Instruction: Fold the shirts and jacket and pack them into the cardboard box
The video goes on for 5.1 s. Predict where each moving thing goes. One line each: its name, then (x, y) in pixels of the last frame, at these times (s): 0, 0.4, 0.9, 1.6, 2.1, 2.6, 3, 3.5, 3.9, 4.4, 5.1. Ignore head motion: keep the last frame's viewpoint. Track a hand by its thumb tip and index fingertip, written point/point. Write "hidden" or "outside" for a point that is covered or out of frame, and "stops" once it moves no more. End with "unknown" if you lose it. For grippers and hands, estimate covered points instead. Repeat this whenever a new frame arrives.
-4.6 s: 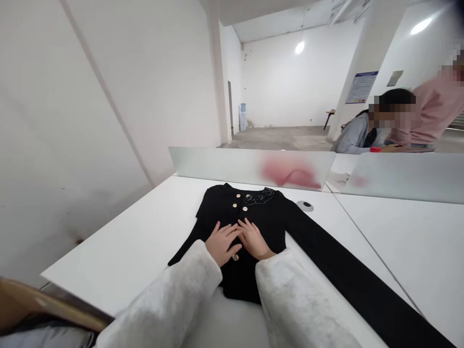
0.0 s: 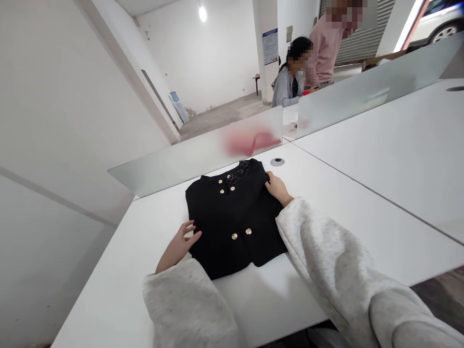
black jacket with gold buttons: (232, 216) (232, 216) (233, 216) (233, 215) (238, 214) (238, 214) (241, 219) (263, 273) (259, 272) (261, 274) (272, 307)
left hand: (201, 229)/(195, 222) (196, 252)/(191, 249) (202, 250)/(194, 251) (239, 245)/(228, 231) (237, 255)/(223, 244) (197, 266)/(183, 257) (200, 281)/(201, 261) outside outside outside (172, 339)/(173, 318)
right hand: (266, 180)/(264, 174) (272, 182)/(265, 174) (275, 182)/(268, 173) (251, 189)/(246, 182) (290, 151)/(289, 140) (303, 238)/(285, 223) (308, 258)/(291, 234) (387, 317)/(348, 297) (379, 314)/(337, 292) (379, 313)/(342, 296) (341, 243)/(324, 236)

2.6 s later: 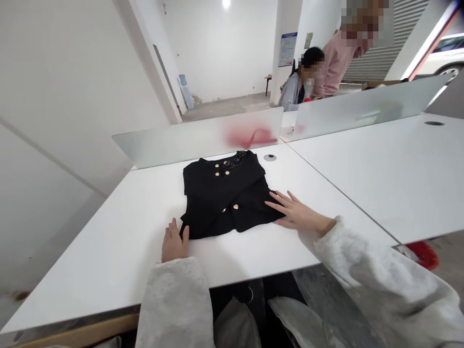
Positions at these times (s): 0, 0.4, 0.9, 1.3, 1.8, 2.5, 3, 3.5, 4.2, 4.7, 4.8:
black jacket with gold buttons: (227, 194) (229, 198) (240, 238) (237, 237) (238, 239) (242, 253) (232, 229) (231, 225) (233, 222) stops
left hand: (186, 228)/(174, 220) (187, 239)/(190, 224) (203, 313)/(197, 288) (195, 307)/(200, 283) (183, 315)/(190, 294) (164, 257)/(165, 249) (184, 211)/(184, 210) (189, 206)/(187, 205) (247, 231)/(245, 218) (205, 245)/(196, 229) (196, 247)/(189, 232)
right hand: (277, 216)/(265, 202) (278, 232)/(268, 213) (324, 275)/(300, 259) (320, 273)/(294, 256) (320, 272)/(296, 259) (301, 212)/(291, 209) (267, 191)/(264, 189) (269, 190)/(268, 190) (247, 230)/(243, 215) (265, 229)/(265, 211) (269, 229)/(269, 211)

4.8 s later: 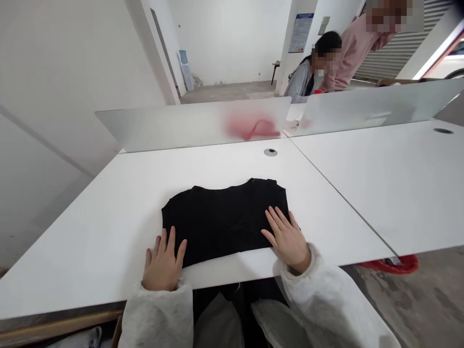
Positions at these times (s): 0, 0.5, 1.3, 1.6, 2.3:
black jacket with gold buttons: (225, 220) (225, 220) (224, 207) (224, 200) (224, 191)
left hand: (183, 244)/(177, 227) (185, 239)/(177, 224) (223, 194)/(220, 184) (209, 184)/(208, 176) (176, 169)/(183, 171)
right hand: (262, 230)/(264, 211) (281, 226)/(282, 210) (233, 192)/(231, 182) (238, 181)/(237, 173) (247, 169)/(246, 163)

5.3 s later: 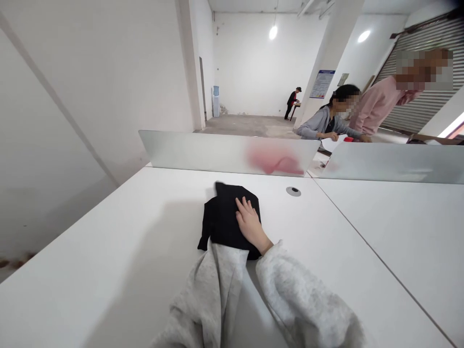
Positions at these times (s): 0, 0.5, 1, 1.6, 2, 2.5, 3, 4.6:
black jacket with gold buttons: (231, 220) (222, 215) (220, 214) (220, 219) (220, 219) (219, 219) (221, 223) outside
right hand: (235, 212)/(232, 200) (223, 223)/(219, 212) (219, 225)/(213, 219) (221, 224)/(215, 217) (236, 212)/(241, 202) (238, 211)/(245, 197) (242, 208)/(255, 197) unknown

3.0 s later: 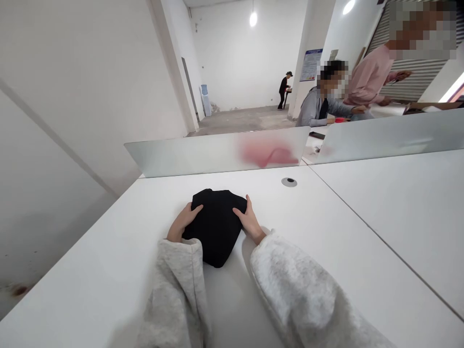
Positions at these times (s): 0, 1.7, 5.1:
black jacket with gold buttons: (216, 224) outside hidden
left hand: (203, 204)/(199, 205) outside/(97, 336) unknown

